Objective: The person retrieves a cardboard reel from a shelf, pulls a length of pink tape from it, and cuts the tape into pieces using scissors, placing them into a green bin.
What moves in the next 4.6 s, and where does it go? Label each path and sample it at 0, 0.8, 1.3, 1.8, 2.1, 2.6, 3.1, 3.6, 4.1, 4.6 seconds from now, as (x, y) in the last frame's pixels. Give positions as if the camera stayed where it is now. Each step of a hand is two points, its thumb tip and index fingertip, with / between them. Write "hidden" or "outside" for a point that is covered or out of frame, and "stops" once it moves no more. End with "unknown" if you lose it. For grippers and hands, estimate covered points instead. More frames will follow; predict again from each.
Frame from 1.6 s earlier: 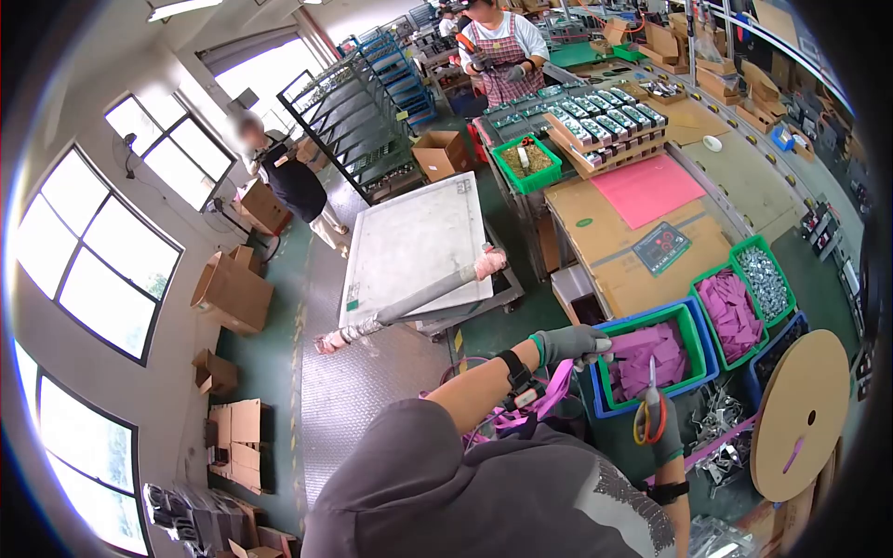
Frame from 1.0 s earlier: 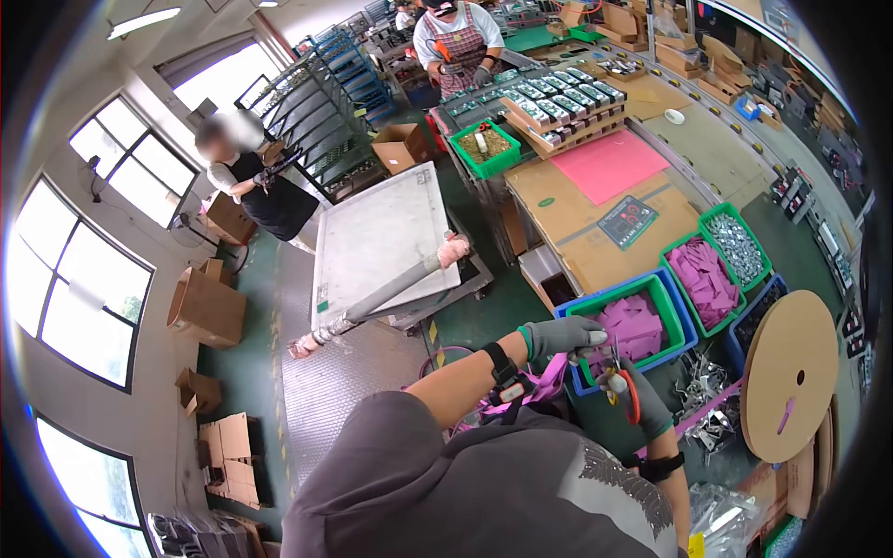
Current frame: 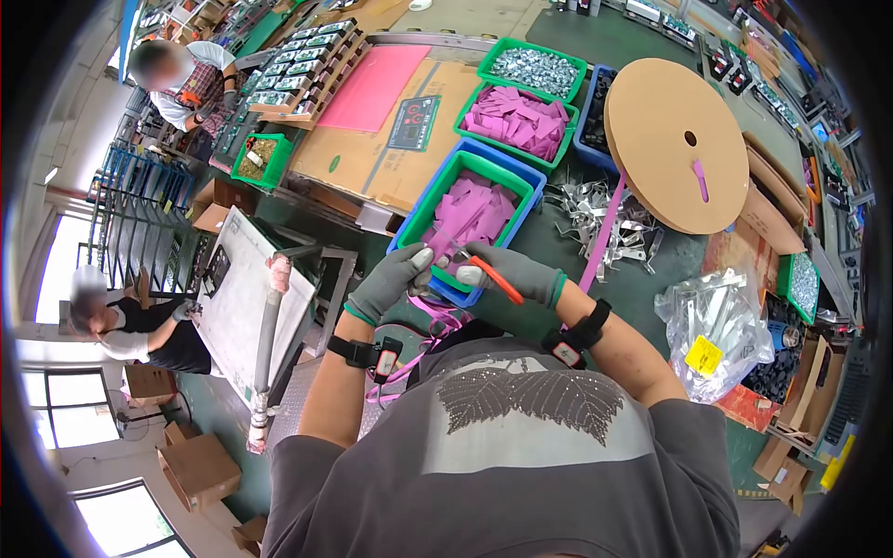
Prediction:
orange-handled scissors: (486, 271) (489, 267) (509, 253) (484, 274) (486, 271) (487, 267) (487, 260) (486, 279) (482, 272) (493, 268)
long pink tape strip: (427, 290) (419, 288) (401, 249) (429, 254) (428, 256) (429, 255) (428, 252) (438, 262) (441, 256) (433, 227)
left hand: (429, 249)/(437, 266) (428, 246)/(443, 259) (384, 264)/(400, 272) (404, 271)/(415, 285) (406, 273)/(416, 285) (409, 271)/(418, 283) (407, 265)/(419, 277) (437, 249)/(447, 262) (435, 249)/(444, 262) (420, 258)/(429, 263)
right hand: (457, 277)/(461, 262) (473, 280)/(460, 262) (491, 245)/(493, 257) (462, 280)/(448, 268) (461, 277)/(452, 262) (467, 270)/(460, 264) (469, 261)/(466, 267) (459, 285)/(462, 277) (468, 284)/(459, 272) (475, 267)/(479, 277)

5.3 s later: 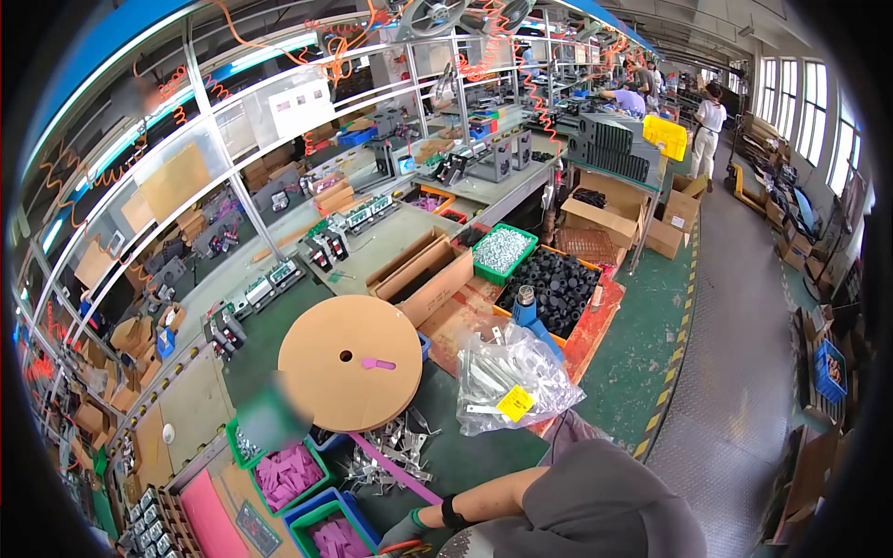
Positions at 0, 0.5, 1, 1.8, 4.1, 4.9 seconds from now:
orange-handled scissors: (392, 548) (400, 543) outside (392, 554) (366, 550) outside

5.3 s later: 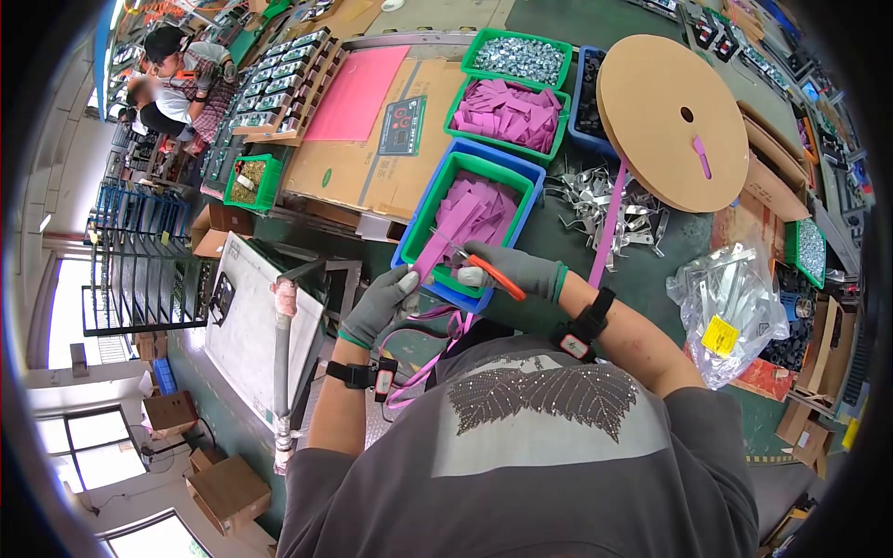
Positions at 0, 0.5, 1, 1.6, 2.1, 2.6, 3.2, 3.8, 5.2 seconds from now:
orange-handled scissors: (483, 268) (491, 273) (488, 284) (509, 252) (500, 286) (486, 275) (489, 269) (491, 264) (500, 251)
long pink tape strip: (428, 258) (426, 246) (425, 289) (412, 280) (395, 251) (429, 266) (432, 262) (428, 262) (417, 270)
left hand: (414, 274)/(427, 280) (420, 259)/(434, 264) (439, 263)/(452, 267) (394, 295)/(410, 302) (375, 273)/(394, 278) (406, 290)/(419, 299) (410, 285)/(423, 296) (413, 279)/(425, 288) (393, 293)/(408, 305)
right hand: (463, 279)/(458, 264) (473, 286)/(475, 280) (461, 294)/(468, 279) (487, 248)/(490, 263) (484, 299)/(477, 296) (463, 281)/(464, 275) (470, 278)/(472, 273) (483, 282)/(475, 274) (477, 247)/(493, 270)

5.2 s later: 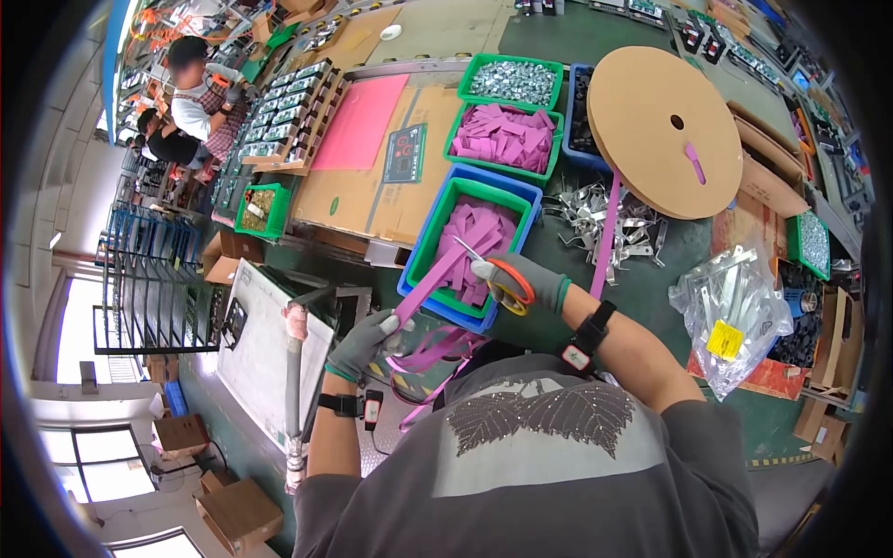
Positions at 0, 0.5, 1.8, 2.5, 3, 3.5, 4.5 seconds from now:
orange-handled scissors: (498, 271) (488, 307) (492, 290) (493, 302) (496, 288) (511, 304) (490, 296)
long pink tape strip: (420, 292) (427, 285) (437, 288) (439, 304) (437, 288) (413, 272) (431, 292)
left hand: (398, 314)/(413, 326) (410, 303)/(424, 312) (422, 305)/(435, 313) (446, 287)/(459, 292) (429, 296)/(443, 304) (389, 291)/(406, 301) (412, 310)/(425, 319)
right hand: (475, 268)/(492, 289) (469, 322)/(459, 313) (479, 297)/(467, 293) (469, 313)/(473, 304) (487, 304)/(476, 293) (490, 313)/(492, 321) (467, 304)/(458, 292)

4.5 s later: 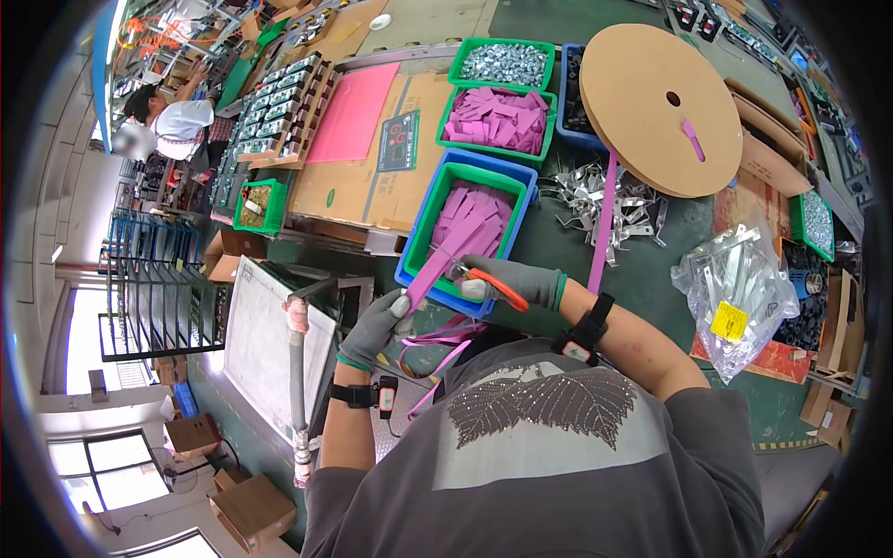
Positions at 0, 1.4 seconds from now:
left hand: (407, 298)/(421, 306) (431, 272)/(442, 277)

